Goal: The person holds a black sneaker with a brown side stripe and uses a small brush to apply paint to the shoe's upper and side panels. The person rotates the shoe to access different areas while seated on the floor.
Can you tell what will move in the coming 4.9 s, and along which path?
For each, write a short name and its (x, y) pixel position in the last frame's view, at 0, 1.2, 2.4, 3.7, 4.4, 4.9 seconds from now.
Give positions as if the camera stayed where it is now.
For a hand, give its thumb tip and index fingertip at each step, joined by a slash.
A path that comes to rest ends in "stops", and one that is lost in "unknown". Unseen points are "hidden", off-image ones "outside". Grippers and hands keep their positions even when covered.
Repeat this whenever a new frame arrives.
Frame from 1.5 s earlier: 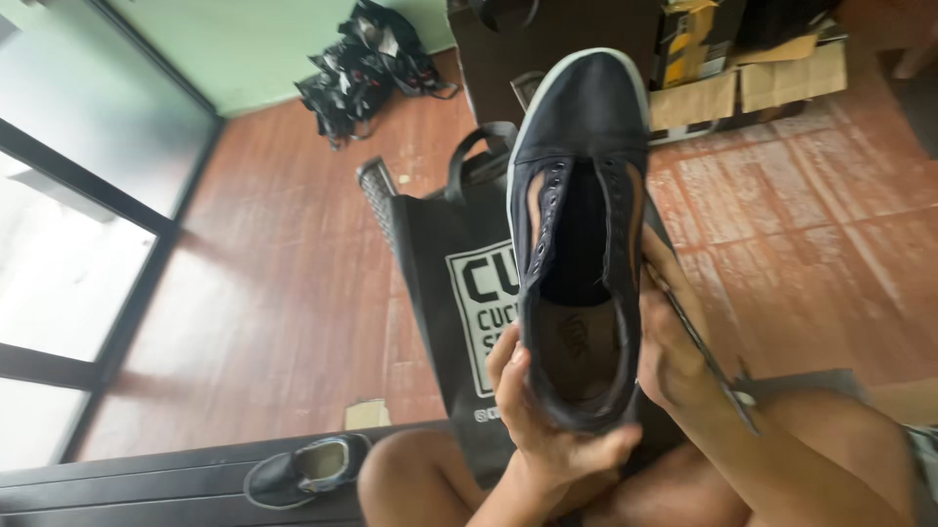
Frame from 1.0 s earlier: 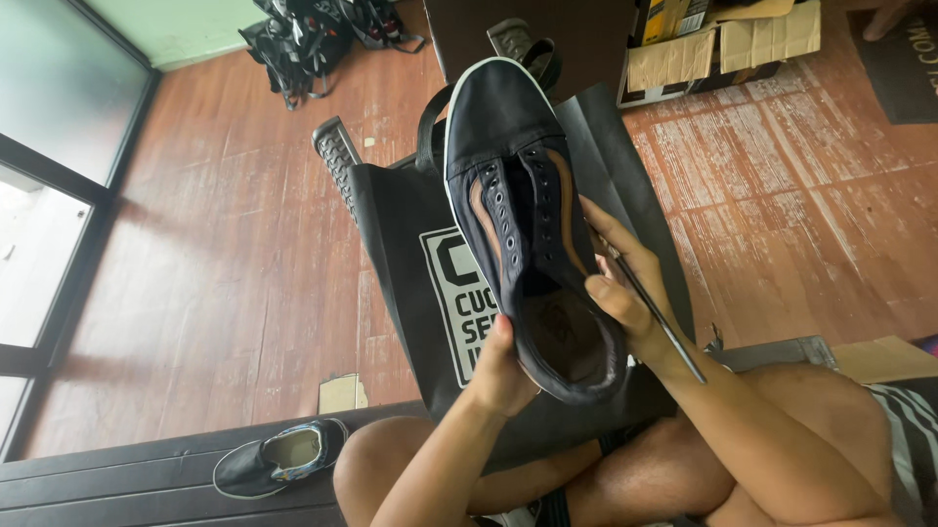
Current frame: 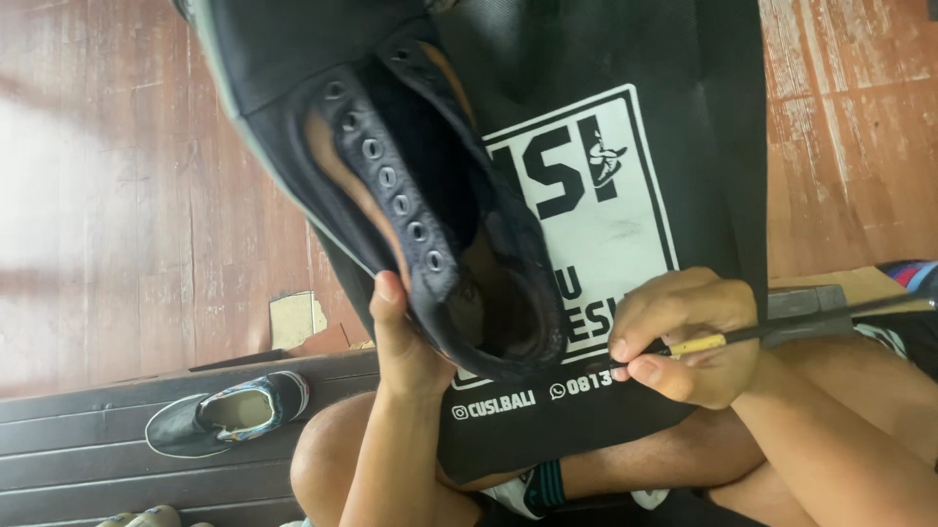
black sneaker with brown side stripe: (393, 168) (413, 152) (458, 161) (445, 158) stops
thin black paintbrush with yellow band: (755, 332) (790, 327) (788, 326) (764, 310) (766, 302) (761, 323)
left hand: (394, 278)/(451, 226) (421, 279)/(439, 252) (433, 255)/(479, 235) (421, 238)/(472, 240) (412, 235)/(473, 242) (411, 234)/(472, 234)
right hand: (631, 364)/(623, 359) (621, 333)/(602, 337) (617, 321)/(610, 320) (606, 307)/(599, 304) (604, 302)/(598, 302) (615, 348)/(605, 345)

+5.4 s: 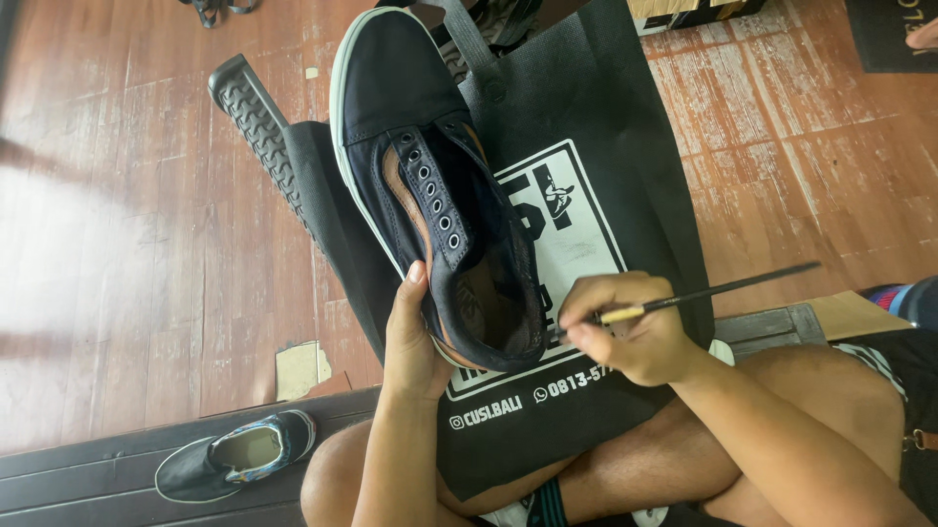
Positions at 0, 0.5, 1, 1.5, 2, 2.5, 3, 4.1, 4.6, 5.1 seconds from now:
black sneaker with brown side stripe: (434, 193) (433, 194) (435, 191) (440, 200) (435, 212) (481, 228) (458, 228) (526, 240) (524, 236) (524, 232)
thin black paintbrush with yellow band: (683, 299) (676, 305) (673, 303) (689, 283) (714, 239) (755, 285) (745, 340) (729, 321) (737, 302) (733, 299)
black tote bag with white logo: (535, 244) (535, 244) (535, 244) (535, 244) (542, 281) (569, 299) (599, 291) stops
gray woven plastic stool: (265, 143) (265, 143) (265, 143) (265, 143) (267, 175) (329, 140) stops
left hand: (419, 258)/(456, 255) (420, 254)/(455, 262) (421, 252)/(455, 265) (424, 253)/(461, 259) (417, 265)/(453, 261) (456, 282)/(477, 288) (467, 315)/(472, 271) (527, 321)/(491, 262) (524, 324)/(496, 264) (520, 326)/(495, 267)
right hand: (574, 331)/(560, 330) (579, 342)/(568, 340) (567, 342)/(555, 340) (570, 300)/(563, 300) (602, 207)/(606, 240) (657, 254)/(666, 273) (663, 248)/(656, 180) (622, 352)/(610, 359) (617, 356)/(608, 363) (613, 343)/(595, 347)

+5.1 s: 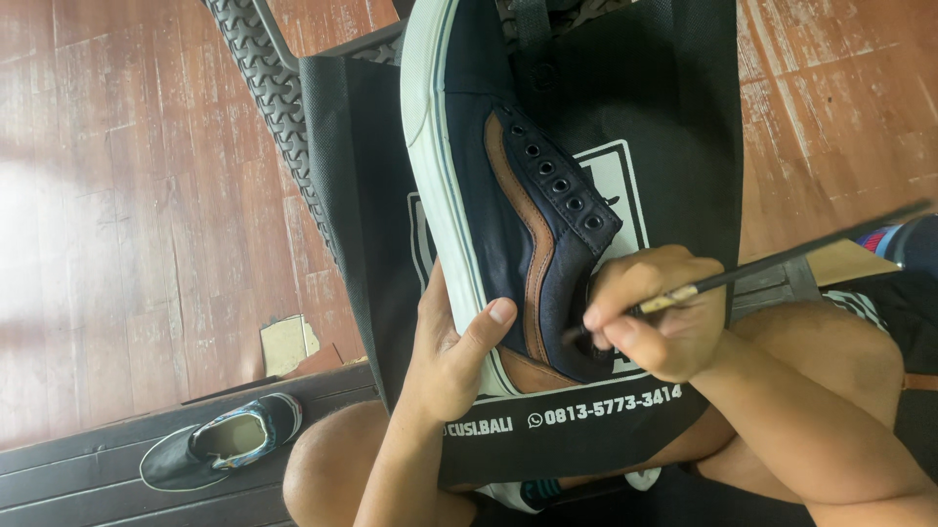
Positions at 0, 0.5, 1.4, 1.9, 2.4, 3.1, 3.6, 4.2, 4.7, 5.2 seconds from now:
black sneaker with brown side stripe: (506, 198) (504, 219) (506, 202) stops
thin black paintbrush with yellow band: (747, 269) (767, 279) (769, 271) (748, 291) (767, 324) (787, 319) (765, 308) (769, 282) (773, 314) (777, 300)
left hand: (504, 306)/(475, 238) (505, 300)/(500, 238) (510, 299)/(502, 242) (508, 300)/(501, 241) (507, 300)/(500, 249) (507, 301)/(498, 231) (527, 298)/(462, 216) stops
right hand: (609, 323)/(589, 328) (630, 274)/(614, 265) (625, 323)/(613, 332) (607, 303)/(596, 301) (627, 284)/(619, 266) (649, 276)/(638, 253) (623, 317)/(594, 312) (625, 317)/(608, 309) (617, 302)/(607, 286) (633, 277)/(631, 257)

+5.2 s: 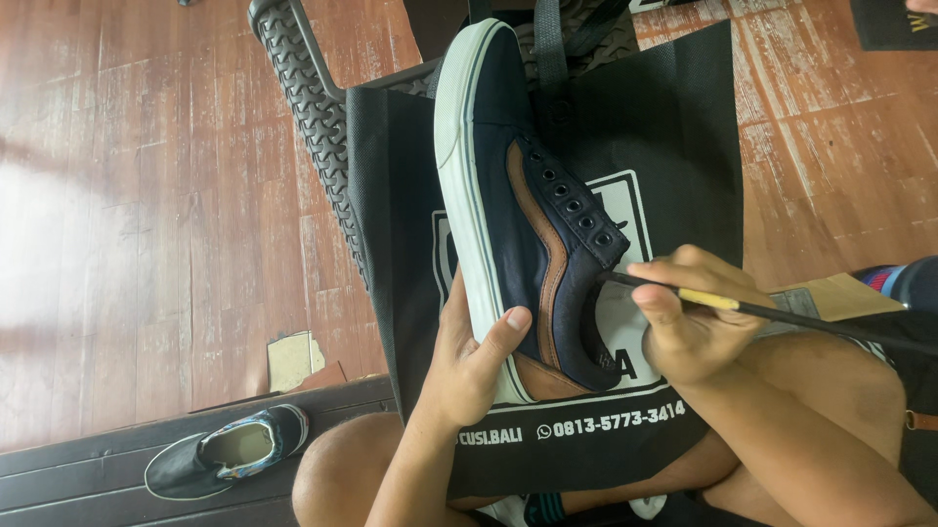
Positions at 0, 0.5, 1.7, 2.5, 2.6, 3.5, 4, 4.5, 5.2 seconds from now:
thin black paintbrush with yellow band: (769, 313) (768, 337) (749, 287) (761, 299) (769, 291) (777, 326) (763, 320) (777, 289) (761, 308)
left hand: (546, 303)/(477, 234) (519, 307)/(512, 248) (535, 300)/(475, 232) (526, 302)/(483, 229) stops
right hand: (638, 290)/(636, 272) (643, 327)/(637, 298) (624, 281)/(608, 289) (617, 283)/(602, 278) (649, 259)/(633, 256) (635, 319)/(619, 318) (610, 302)/(603, 310) (644, 256)/(629, 258) (624, 291)/(612, 292)

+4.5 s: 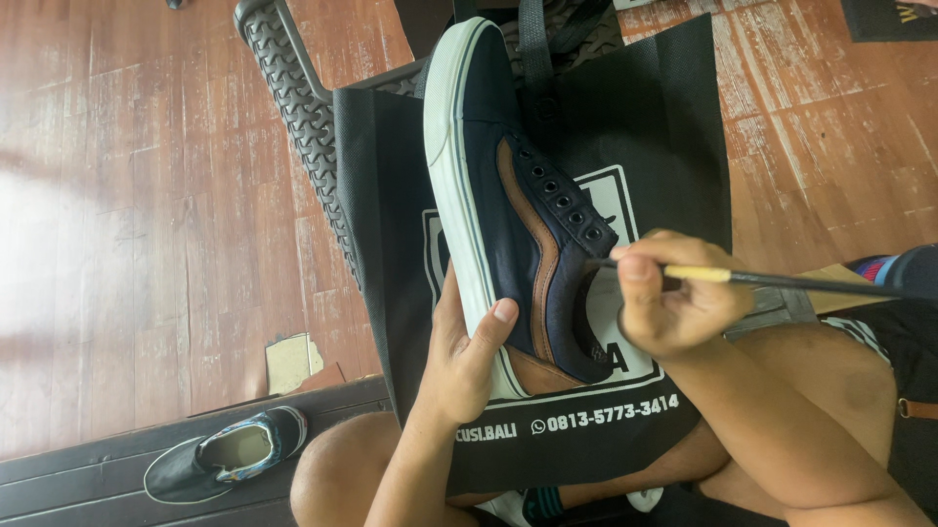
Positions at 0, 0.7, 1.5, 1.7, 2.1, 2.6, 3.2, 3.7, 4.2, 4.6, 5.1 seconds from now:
thin black paintbrush with yellow band: (762, 280) (748, 299) (756, 280) (777, 284) (778, 278) (741, 322) (764, 279) (755, 313) (744, 295) (754, 301) (784, 269)
left hand: (519, 298)/(470, 226) (516, 299)/(474, 222) (519, 296)/(474, 222) (518, 298)/(475, 222) (516, 299)/(477, 223) (520, 296)/(469, 224) (523, 299)/(470, 226) (517, 297)/(478, 224) (517, 295)/(474, 226) (521, 296)/(476, 223) (511, 296)/(506, 239)
right hand: (633, 250)/(618, 253) (614, 285)/(603, 286) (631, 258)/(611, 257) (668, 257)/(649, 247) (654, 277)/(631, 272) (602, 342)/(587, 334) (639, 267)/(620, 263) (619, 318)/(605, 306) (607, 295)/(594, 290) (614, 292)/(601, 287) (654, 247)/(640, 244)

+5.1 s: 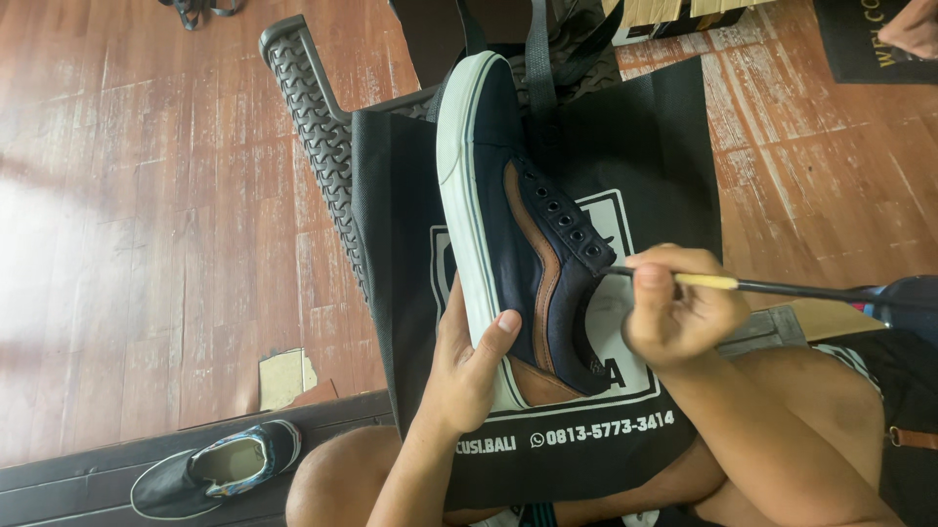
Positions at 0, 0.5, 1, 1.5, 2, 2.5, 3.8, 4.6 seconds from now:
thin black paintbrush with yellow band: (768, 288) (765, 327) (745, 322) (765, 289) (766, 312) (748, 337) (754, 293) (777, 305)
right hand: (647, 266)/(634, 263) (646, 327)/(631, 312) (609, 310)/(600, 304) (643, 270)/(627, 261) (653, 313)/(642, 301) (611, 339)/(600, 326) (639, 277)/(623, 269) (637, 275)/(624, 262)

